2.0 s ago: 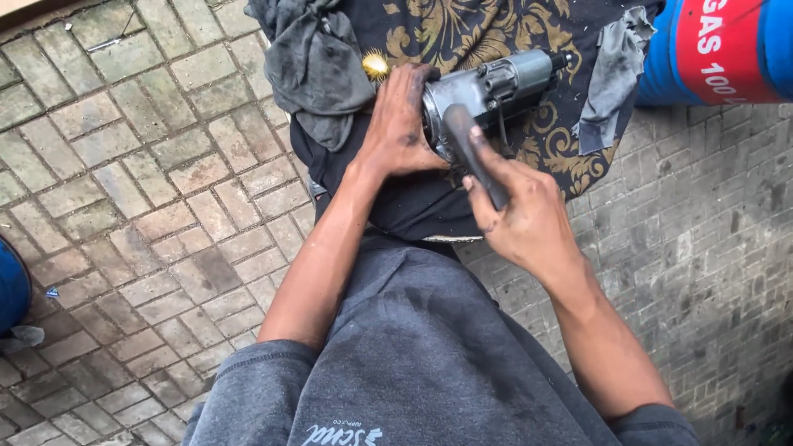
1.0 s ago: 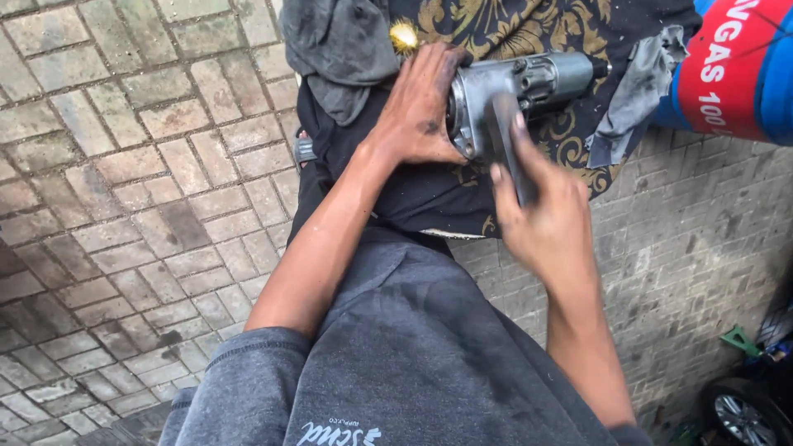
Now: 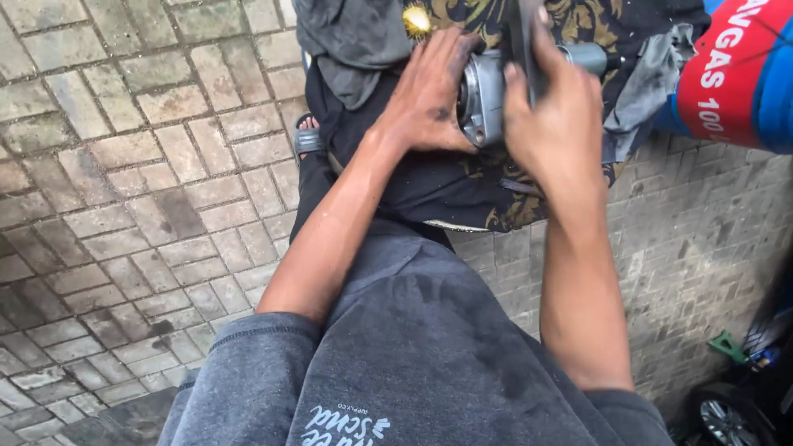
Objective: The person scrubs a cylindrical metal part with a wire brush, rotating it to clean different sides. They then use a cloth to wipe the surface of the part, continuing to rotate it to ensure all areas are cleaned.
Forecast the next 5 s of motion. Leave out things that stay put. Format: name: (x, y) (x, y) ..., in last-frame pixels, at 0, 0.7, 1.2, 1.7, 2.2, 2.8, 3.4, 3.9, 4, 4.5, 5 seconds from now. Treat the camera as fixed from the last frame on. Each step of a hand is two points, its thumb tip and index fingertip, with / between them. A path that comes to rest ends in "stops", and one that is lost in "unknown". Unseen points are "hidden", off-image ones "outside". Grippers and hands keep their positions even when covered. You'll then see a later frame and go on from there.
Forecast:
cylindrical metal starter motor: (527, 89) (534, 88) (533, 92) (540, 96) (541, 98) (544, 99) (539, 86) (536, 91) (535, 95) (531, 97) (537, 96)
dark-handled wire brush: (527, 45) (526, 116) (524, 150) (528, 180) (534, 168) (540, 124) (541, 85) (543, 85) (539, 120) (532, 144) (532, 145)
left hand: (493, 150)/(479, 39) (494, 150)/(479, 43) (495, 152)/(481, 49) (495, 149)/(486, 51) (495, 148)/(490, 57) (498, 147)/(492, 58) (485, 157)/(476, 50) (485, 164)/(480, 61) (484, 161)/(478, 62) (483, 163)/(476, 59) (487, 162)/(484, 60)
right hand: (514, 67)/(530, 14) (521, 143)/(536, 81) (514, 173)/(529, 116) (518, 205)/(538, 149) (525, 191)/(545, 135) (526, 152)/(557, 95) (527, 119)/(534, 62) (519, 132)/(523, 73) (518, 160)/(521, 106) (518, 182)/(522, 126) (521, 181)/(525, 121)

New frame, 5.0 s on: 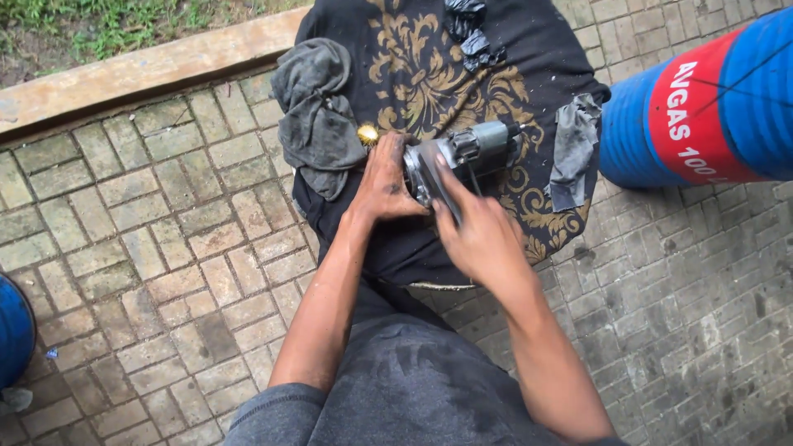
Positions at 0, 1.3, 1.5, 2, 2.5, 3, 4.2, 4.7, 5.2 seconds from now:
dark-handled wire brush: (440, 181) (453, 156) (433, 201) (446, 195) (449, 181) (454, 179) (458, 174) (458, 179) (426, 154)
right hand: (436, 207)/(434, 168) (452, 191)/(454, 158) (434, 229)/(436, 200) (448, 227)/(446, 196) (447, 215)/(448, 182) (452, 204)/(454, 172) (461, 213)/(460, 181) (464, 216)/(460, 184) (436, 205)/(432, 167)

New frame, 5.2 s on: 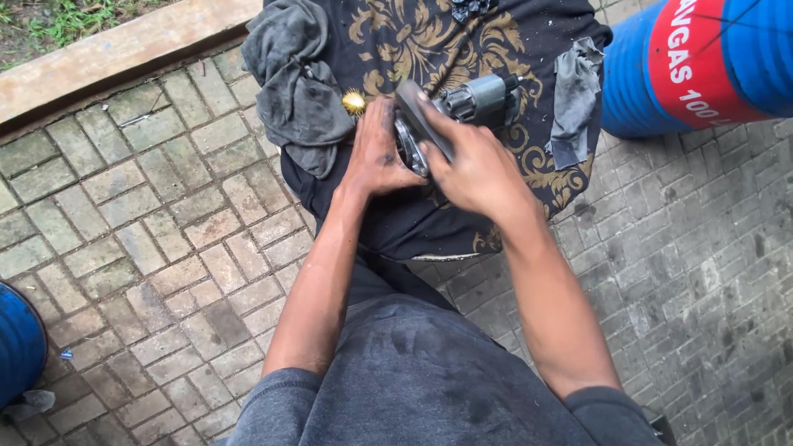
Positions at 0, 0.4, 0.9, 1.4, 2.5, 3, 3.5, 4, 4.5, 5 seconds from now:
dark-handled wire brush: (423, 119) (459, 164) (464, 173) (470, 138) (435, 78) (433, 84) (491, 150) (505, 100) (480, 128) (497, 86)
right hand: (437, 174)/(430, 132) (461, 191)/(455, 156) (475, 207)/(469, 183) (471, 172)/(470, 147) (433, 113)/(423, 68) (429, 126)/(418, 83) (484, 177)/(490, 138) (490, 115)/(512, 65) (470, 149)/(489, 107) (485, 110)/(515, 66)

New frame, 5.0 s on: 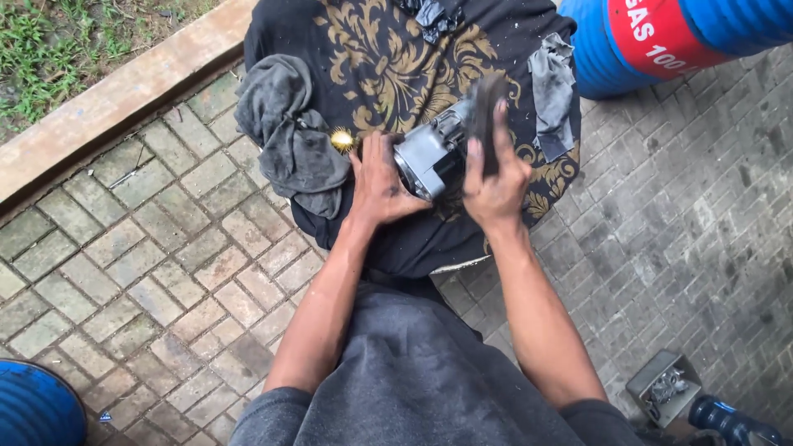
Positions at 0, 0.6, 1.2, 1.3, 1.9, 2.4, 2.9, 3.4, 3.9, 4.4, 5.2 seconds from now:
dark-handled wire brush: (486, 123) (475, 135) (479, 178) (495, 168) (476, 112) (470, 111) (470, 133) (463, 159) (468, 160) (486, 128) (469, 159)
right hand: (479, 144)/(500, 104) (466, 154)/(482, 117) (470, 195)/(481, 165) (488, 187)/(502, 153) (468, 134)/(490, 104) (458, 130)/(481, 87) (458, 155)/(474, 118) (459, 176)/(474, 139) (463, 182)/(474, 146) (478, 151)/(494, 111) (466, 178)/(474, 142)

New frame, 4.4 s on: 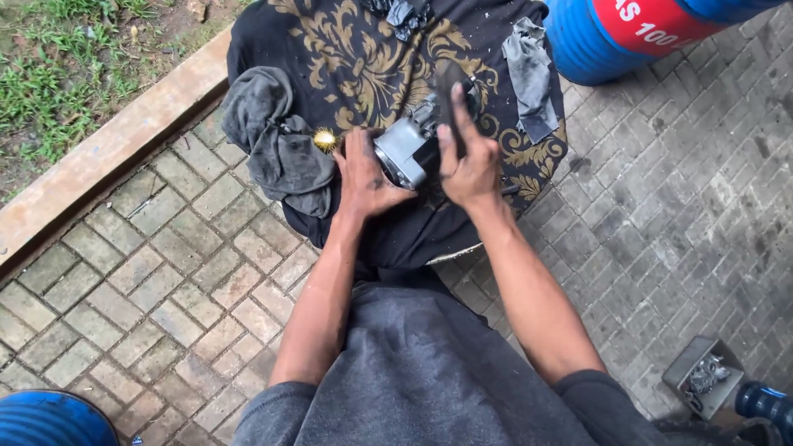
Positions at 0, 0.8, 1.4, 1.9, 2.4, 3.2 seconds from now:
cylindrical metal starter motor: (421, 135) (424, 135) (426, 134) (426, 131) (428, 132) (438, 133)
dark-handled wire brush: (451, 108) (442, 142) (466, 158) (455, 140) (466, 129) (516, 101)
right hand: (445, 131)/(454, 89) (442, 161)/(443, 124) (466, 178)/(467, 141) (453, 160)/(452, 122) (466, 150)/(464, 109) (476, 172)/(477, 146)

